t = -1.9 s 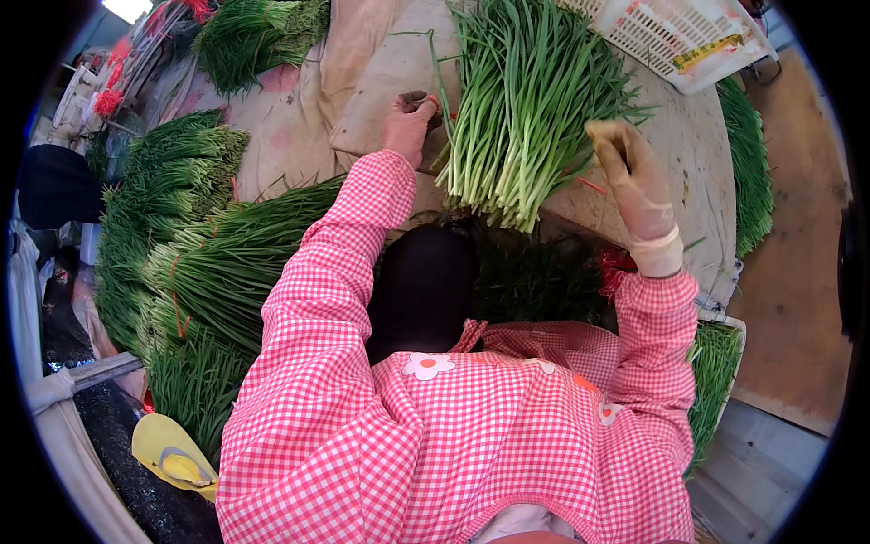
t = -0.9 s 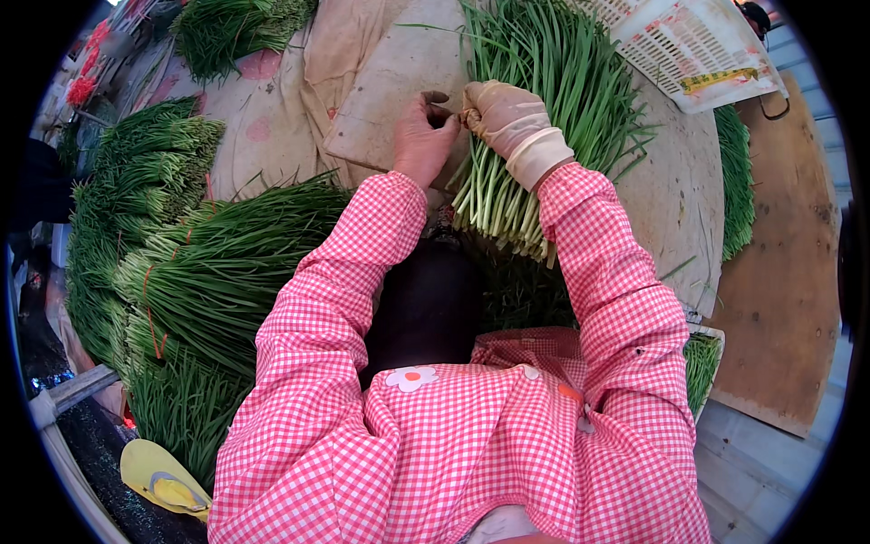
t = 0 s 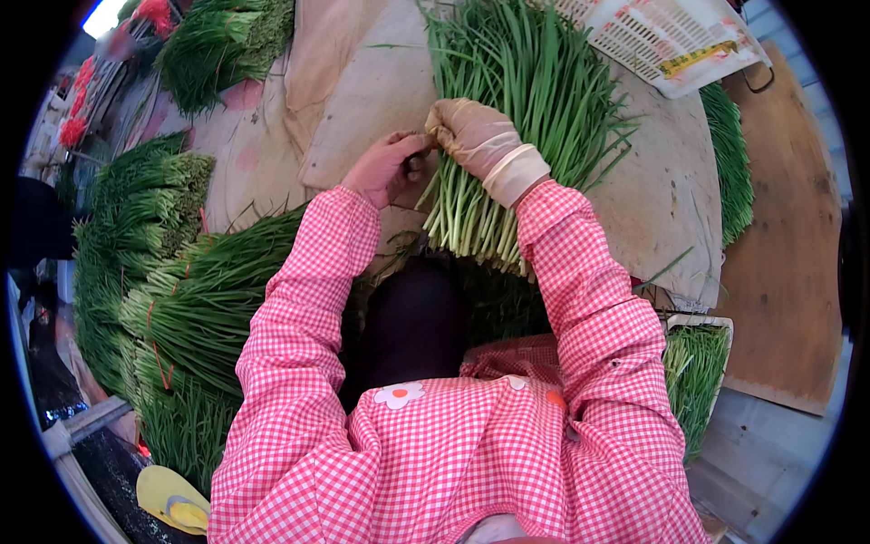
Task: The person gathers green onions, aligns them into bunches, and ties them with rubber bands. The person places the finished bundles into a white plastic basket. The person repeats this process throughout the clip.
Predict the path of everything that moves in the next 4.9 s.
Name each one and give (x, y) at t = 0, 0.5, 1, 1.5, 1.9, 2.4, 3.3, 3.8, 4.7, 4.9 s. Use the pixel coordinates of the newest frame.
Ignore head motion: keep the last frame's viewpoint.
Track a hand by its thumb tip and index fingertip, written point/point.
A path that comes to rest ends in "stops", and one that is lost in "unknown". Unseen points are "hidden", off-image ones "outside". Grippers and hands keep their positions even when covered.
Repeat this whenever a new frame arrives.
large bunch of green onions: (508, 129) (520, 140) (526, 134) (536, 138) (545, 140) (530, 131) (530, 132) (542, 140) (542, 133) (534, 132)
small bunch of green onions: hidden hidden hidden hidden hidden (590, 185) (641, 165) (699, 222) stops
red tie band: (585, 210) (585, 210) (585, 210) (585, 210) (585, 210) (585, 210) (585, 210) (585, 210) (555, 190) hidden
left hand: (426, 138)/(430, 139) (477, 129)/(467, 131) (534, 184)/(483, 130) (499, 149)/(474, 132) (512, 201)/(492, 138) (502, 199)/(479, 135) (511, 209)/(488, 134) (513, 207)/(494, 140) (495, 209)/(493, 145) (457, 211)/(458, 144)
right hand: (440, 127)/(440, 124) (615, 198)/(606, 196) (498, 204)/(521, 193) (560, 202)/(523, 208) (542, 200)/(516, 210) (565, 216)/(544, 220) (651, 201)/(627, 205) (663, 247)/(664, 255) (559, 194)/(568, 185) (517, 204)/(524, 206)

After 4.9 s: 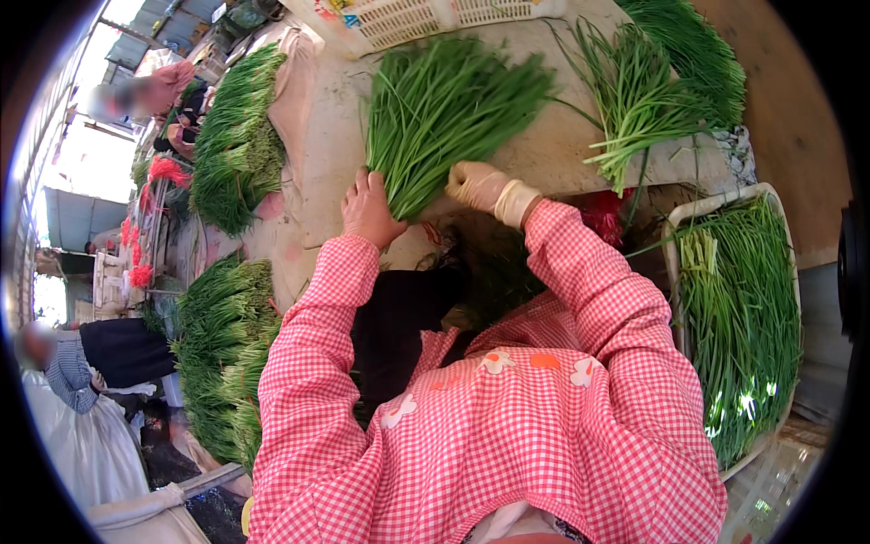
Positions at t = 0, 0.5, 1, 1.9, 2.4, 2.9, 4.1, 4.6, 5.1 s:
red tie band: hidden hidden hidden (433, 202) (433, 202) (444, 207) hidden (407, 188) (385, 213)
left hand: (404, 220)/(377, 176) (418, 221)/(371, 178) (404, 201)/(364, 171) (404, 197)/(364, 168) (406, 199)/(364, 166) (405, 201)/(367, 168) (419, 219)/(382, 179) stops
right hand: (445, 192)/(455, 190) (403, 196)/(419, 200) (443, 200)/(455, 195) (472, 202)/(482, 187) (464, 208)/(467, 207) (469, 199)/(490, 187) (405, 210)/(410, 215) (409, 202)/(412, 196) (384, 216)/(391, 217)

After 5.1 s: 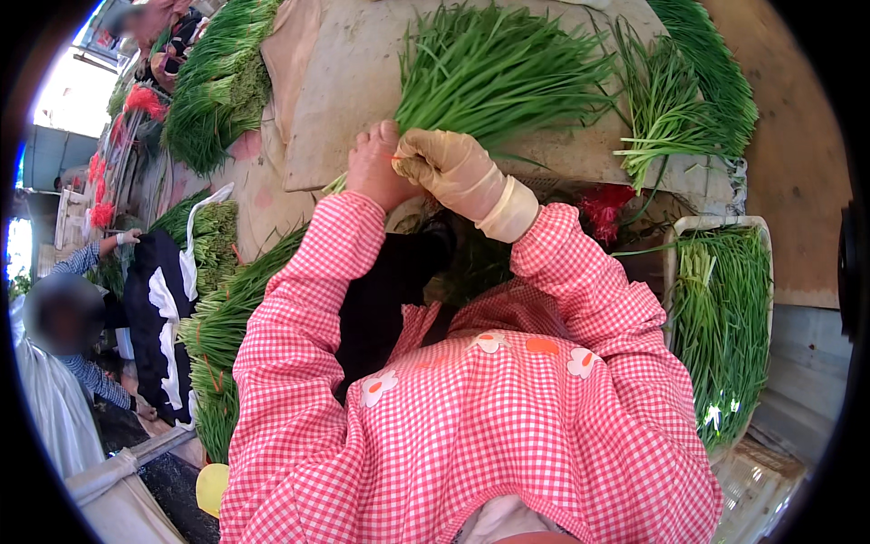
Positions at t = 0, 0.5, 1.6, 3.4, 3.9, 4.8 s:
large bunch of green onions: (459, 102) (459, 123) (456, 118) (476, 121) (439, 112) (427, 165)
red tie band: (400, 159) (420, 145) (410, 138) (432, 176) (405, 151) (433, 200)
left hand: (422, 179)/(395, 129) (391, 149)/(384, 134) (387, 130)/(386, 114) (438, 190)/(399, 134) (407, 161)/(410, 150) (420, 208)/(453, 201)
right hand: (399, 162)/(406, 165) (400, 127)/(407, 133) (408, 133)/(416, 137) (468, 204)/(468, 222) (545, 126)/(541, 115) (474, 277)/(478, 283)

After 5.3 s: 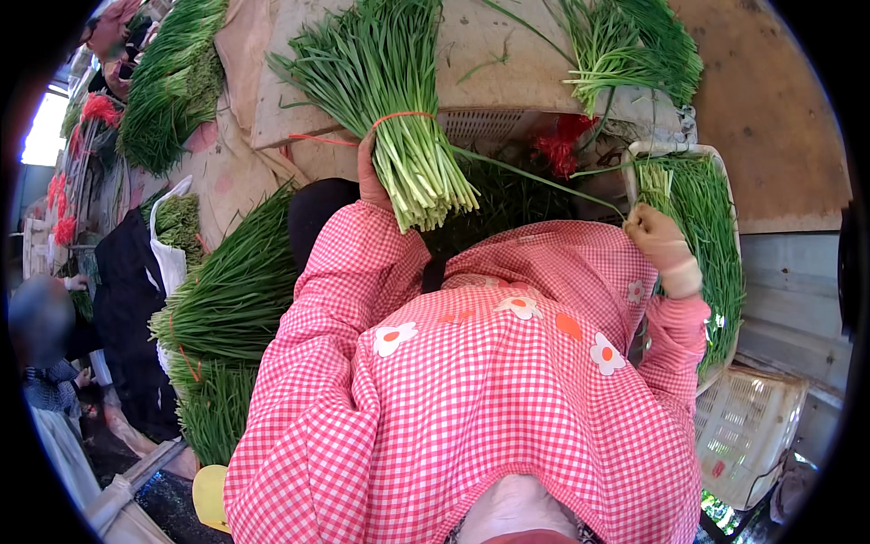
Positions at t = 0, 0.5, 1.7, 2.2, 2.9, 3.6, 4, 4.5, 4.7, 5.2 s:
large bunch of green onions: (394, 95) (398, 96) outside outside (425, 68) (437, 83) (433, 103) (429, 101) (424, 98) (422, 99)
red tie band: (401, 114) (407, 123) outside (422, 38) (431, 88) (446, 111) (447, 133) (439, 128) (432, 127) (426, 124)
left hand: (372, 131)/(406, 120) (381, 135)/(421, 127) outside outside (414, 141)/(408, 127) (414, 118)/(444, 123) (425, 141)/(445, 139) (409, 136)/(443, 134) (404, 134)/(438, 133) (393, 136)/(436, 133)
right hand: (630, 223)/(632, 223) (433, 212)/(429, 195) outside outside (473, 125)/(455, 130) (463, 168)/(448, 163) (473, 106)/(484, 104) (546, 5)/(540, 8) (482, 62)/(488, 56) (558, 24)/(558, 27)

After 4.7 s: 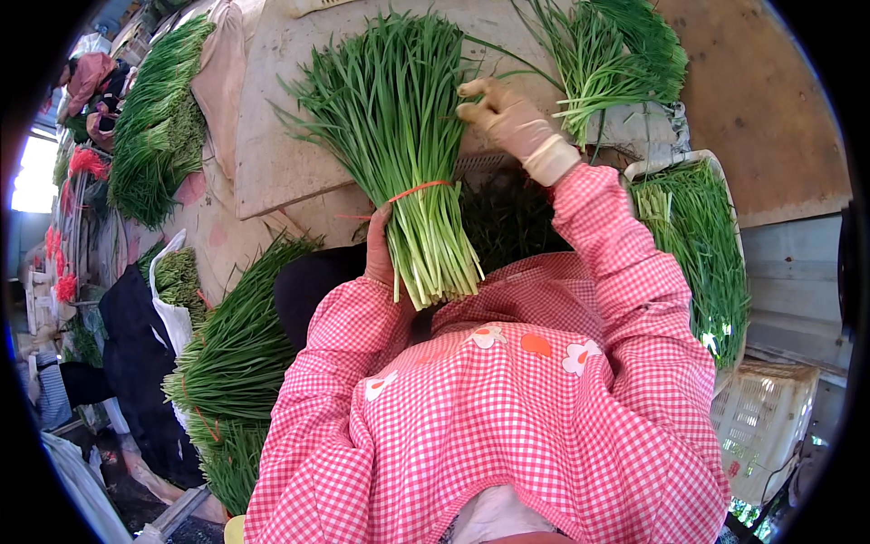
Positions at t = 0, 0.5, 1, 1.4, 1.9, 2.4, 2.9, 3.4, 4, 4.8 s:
large bunch of green onions: (405, 156) (403, 157) (405, 152) (400, 149) (412, 149) (415, 150) (424, 148) (438, 141) (321, 28) (427, 91)
red tie band: (417, 188) (411, 185) (408, 168) (400, 166) (411, 168) (418, 156) (436, 168) (466, 217) (326, 51) (394, 110)
left hand: (388, 201)/(425, 192) (377, 204)/(422, 191) (367, 201)/(420, 177) (363, 200)/(413, 176) (367, 200)/(408, 178) (379, 185)/(415, 166) (406, 185)/(443, 175) (432, 215)/(423, 172) (279, 16)/outside (387, 112)/(367, 72)
right hand: (464, 106)/(469, 96) (542, 50)/(541, 52) (479, 231)/(465, 231) (486, 295)/(478, 314) (470, 246)/(475, 238) (493, 285)/(492, 292) (541, 214)/(531, 197) (479, 116)/(459, 101) outside (559, 72)/(555, 61)

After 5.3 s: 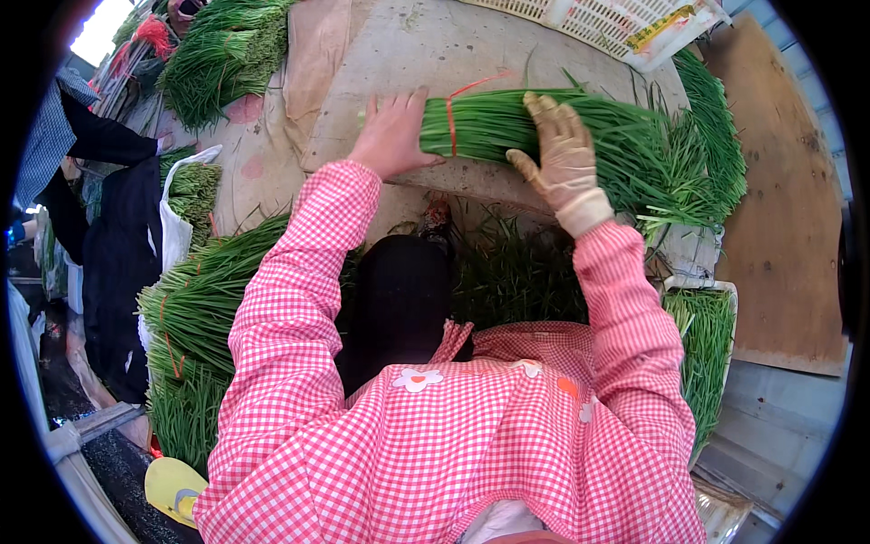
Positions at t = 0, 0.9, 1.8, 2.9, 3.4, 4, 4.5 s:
large bunch of green onions: (517, 128) (513, 142) (494, 147) (521, 145) (501, 214) (477, 284) (457, 277)
red tie band: (451, 126) (464, 150) (473, 130) (480, 139) (492, 162) (486, 208) (481, 240)
left hand: (443, 150)/(429, 83) (409, 166)/(367, 120) (476, 182)/(462, 107) (479, 252)/(481, 200) (431, 209)/(364, 148) (496, 300)/(468, 222) (451, 290)/(409, 189)
right hand: (517, 155)/(535, 102) (499, 152)/(492, 168) (512, 115)/(500, 124) (493, 159)/(484, 114) (497, 216)/(496, 144) (482, 309)/(519, 192) (496, 314)/(485, 238)

